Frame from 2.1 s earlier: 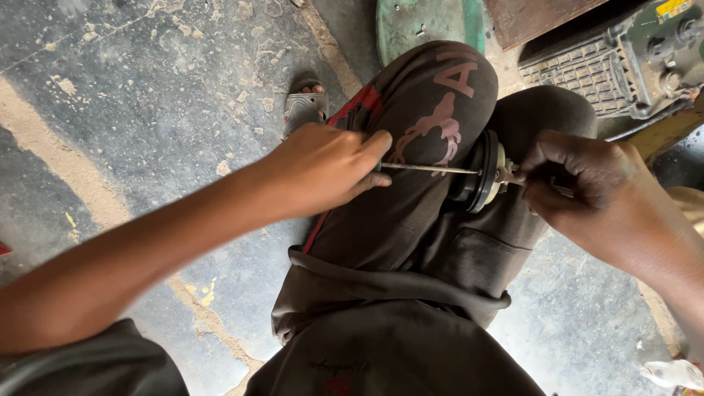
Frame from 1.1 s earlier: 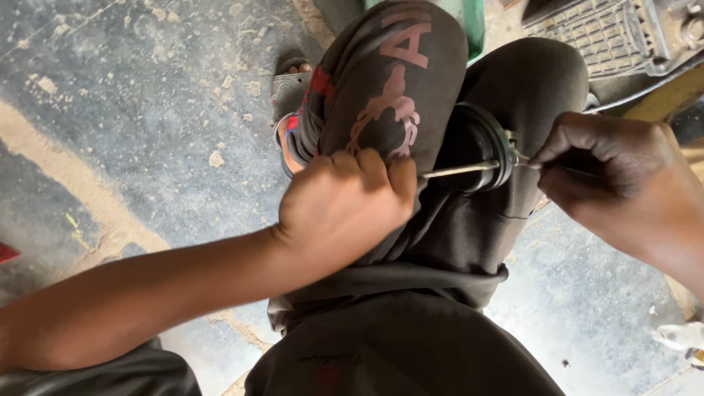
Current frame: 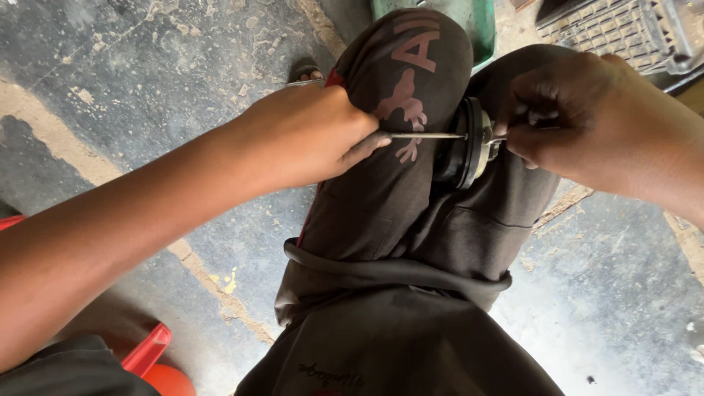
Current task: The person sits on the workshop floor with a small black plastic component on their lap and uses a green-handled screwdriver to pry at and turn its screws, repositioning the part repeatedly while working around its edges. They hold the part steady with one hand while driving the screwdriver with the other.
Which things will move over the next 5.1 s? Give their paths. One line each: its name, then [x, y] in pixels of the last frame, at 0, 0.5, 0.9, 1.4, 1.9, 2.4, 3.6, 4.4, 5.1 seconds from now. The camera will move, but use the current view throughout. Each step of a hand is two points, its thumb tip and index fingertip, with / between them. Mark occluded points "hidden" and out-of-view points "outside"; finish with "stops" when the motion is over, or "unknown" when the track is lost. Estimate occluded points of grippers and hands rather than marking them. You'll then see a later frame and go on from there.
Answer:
green-handled screwdriver: [394, 135] [417, 140] [429, 153] [413, 135] [389, 140] [428, 187] [373, 206] [376, 236] [372, 237]
round black plastic horn component: [464, 144] [482, 155] [487, 157] [475, 149] [476, 164] [455, 216] [450, 216] [463, 225] [473, 222]
small steel wrench: [508, 136] [529, 153] [544, 162] [520, 141] [538, 171] [498, 226] hidden hidden hidden
left hand: [383, 147]/[344, 146] [413, 142]/[349, 152] [380, 144]/[379, 137] [398, 150]/[364, 151] [372, 173]/[379, 153] [413, 222]/[413, 190] [366, 251]/[358, 200] [354, 265]/[367, 225] [353, 258]/[357, 230]
right hand: [504, 131]/[496, 122] [540, 156]/[534, 159] [551, 162]/[537, 165] [525, 141]/[513, 146] [529, 187]/[519, 162] [485, 226]/[485, 225] [440, 247]/[460, 168] [439, 247]/[472, 178] [449, 255]/[476, 174]

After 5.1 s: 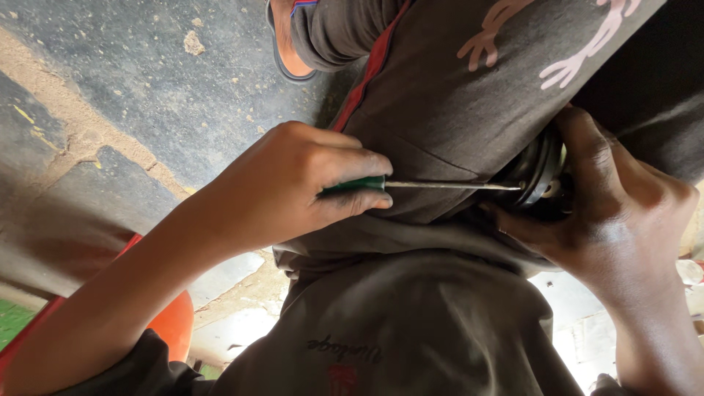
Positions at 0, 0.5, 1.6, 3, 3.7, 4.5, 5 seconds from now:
green-handled screwdriver: [407, 185] [410, 188] [418, 179] [411, 172] [408, 179] [396, 149] [404, 154]
round black plastic horn component: [535, 171] [526, 166] [521, 163] [518, 165] [504, 166] [514, 147] [531, 148]
left hand: [381, 211]/[387, 173] [382, 218]/[375, 179] [409, 198]/[337, 191] [402, 178]/[335, 209] [401, 205]/[348, 184] [382, 161]/[334, 175] [383, 157]/[334, 181]
right hand: [487, 201]/[565, 108] [489, 201]/[557, 106] [483, 222]/[556, 104] [479, 218]/[556, 93] [488, 224]/[528, 88] [474, 190]/[536, 75] [489, 185]/[542, 55]

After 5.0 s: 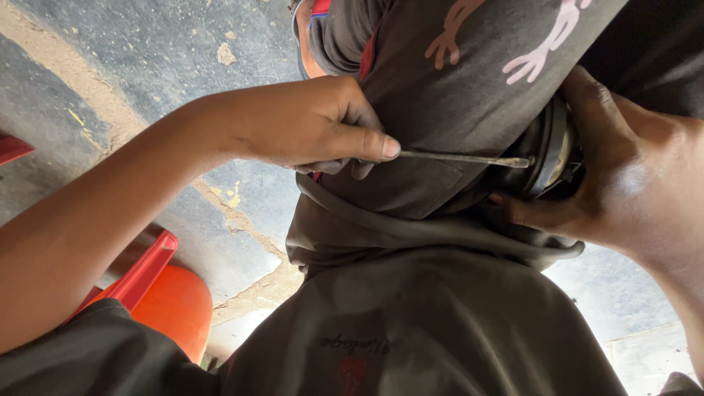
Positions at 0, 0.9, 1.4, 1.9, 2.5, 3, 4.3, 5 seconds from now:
green-handled screwdriver: [416, 155] [417, 169] [418, 127] [470, 98] outside hidden outside outside
round black plastic horn component: [543, 152] [531, 163] [500, 122] [557, 93] outside outside outside outside
small steel wrench: hidden hidden hidden hidden hidden [561, 109] outside outside
left hand: [395, 157]/[349, 180] [404, 184]/[356, 190] [368, 129]/[348, 125] [434, 142]/[367, 112] outside outside [663, 38]/outside [630, 35]/outside
right hand: [502, 189]/[554, 59] [483, 209]/[565, 82] [472, 173]/[537, 50] [534, 141]/outside outside outside outside outside

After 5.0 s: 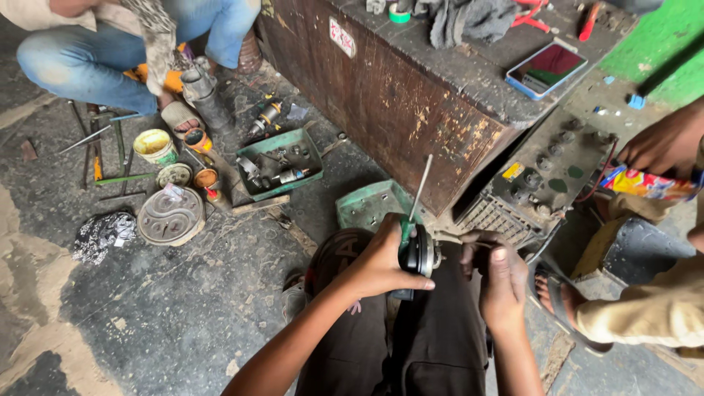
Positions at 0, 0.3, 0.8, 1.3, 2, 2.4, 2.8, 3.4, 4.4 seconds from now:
green-handled screwdriver: [415, 207] [417, 212] [422, 215] [419, 224] [425, 232] [424, 232] [417, 223] [410, 217] [407, 232]
round black plastic horn component: [420, 251] [416, 249] [418, 254] [417, 259] [420, 267] [421, 266] [420, 262] [419, 259] [416, 265]
small steel wrench: [464, 241] [449, 235] [446, 230] [442, 232] [445, 254] [440, 241] [453, 246] [452, 253] [444, 243]
left hand: [430, 287]/[416, 223] [430, 283]/[405, 218] [432, 287]/[410, 227] [431, 294]/[407, 239] [435, 301]/[410, 233] [436, 303]/[411, 236] [436, 299]/[412, 241] [436, 295]/[398, 232] [437, 300]/[404, 238]
right hand: [498, 249]/[468, 236] [491, 227]/[462, 240] [469, 211]/[456, 234] [464, 204]/[452, 233] [459, 236]/[447, 255] [443, 216]/[447, 238] [451, 232]/[454, 250] [452, 242]/[451, 253] [438, 232]/[446, 256]

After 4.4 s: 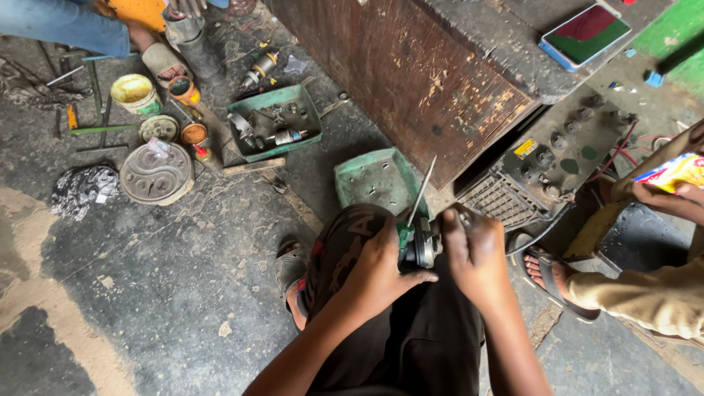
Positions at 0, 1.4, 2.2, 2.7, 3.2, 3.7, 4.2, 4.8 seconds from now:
green-handled screwdriver: [414, 209] [405, 224] [397, 220] [398, 219] [389, 225] stops
round black plastic horn component: [420, 243] [417, 251] [414, 253] [413, 251] [413, 256] stops
small steel wrench: [453, 223] [448, 271] [455, 247] [463, 254] [457, 261] [462, 257] [462, 264] [457, 273]
left hand: [440, 280]/[409, 215] [436, 289]/[396, 230] [429, 278]/[402, 237] [430, 281]/[403, 230] [427, 278]/[401, 240] [424, 272]/[403, 239] stops
right hand: [448, 212]/[453, 236] [476, 303]/[454, 283] [430, 249]/[429, 237] [434, 258]/[428, 238] [428, 255]/[428, 242] [435, 255]/[431, 247] [432, 268]/[430, 251] [430, 267]/[428, 252]

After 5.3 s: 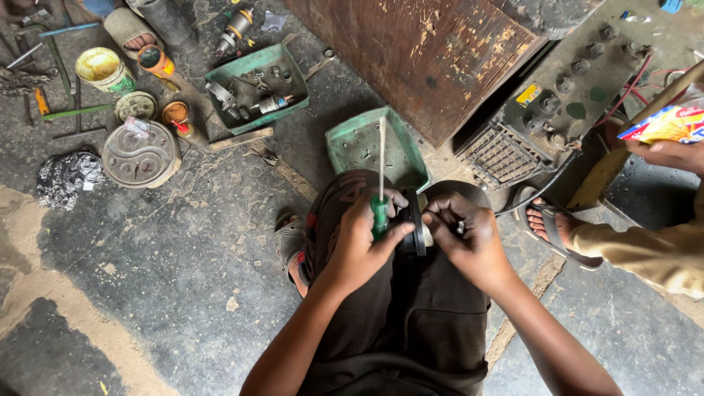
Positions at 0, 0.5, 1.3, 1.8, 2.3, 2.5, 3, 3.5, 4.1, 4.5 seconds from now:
right hand: [429, 224]/[431, 217] [430, 221]/[442, 203] [424, 219]/[441, 205] [423, 220]/[433, 208] [426, 231]/[425, 219] [426, 224]/[427, 214] [429, 225]/[428, 217] [426, 234]/[427, 221] [428, 225]/[431, 210] [429, 230]/[432, 208]

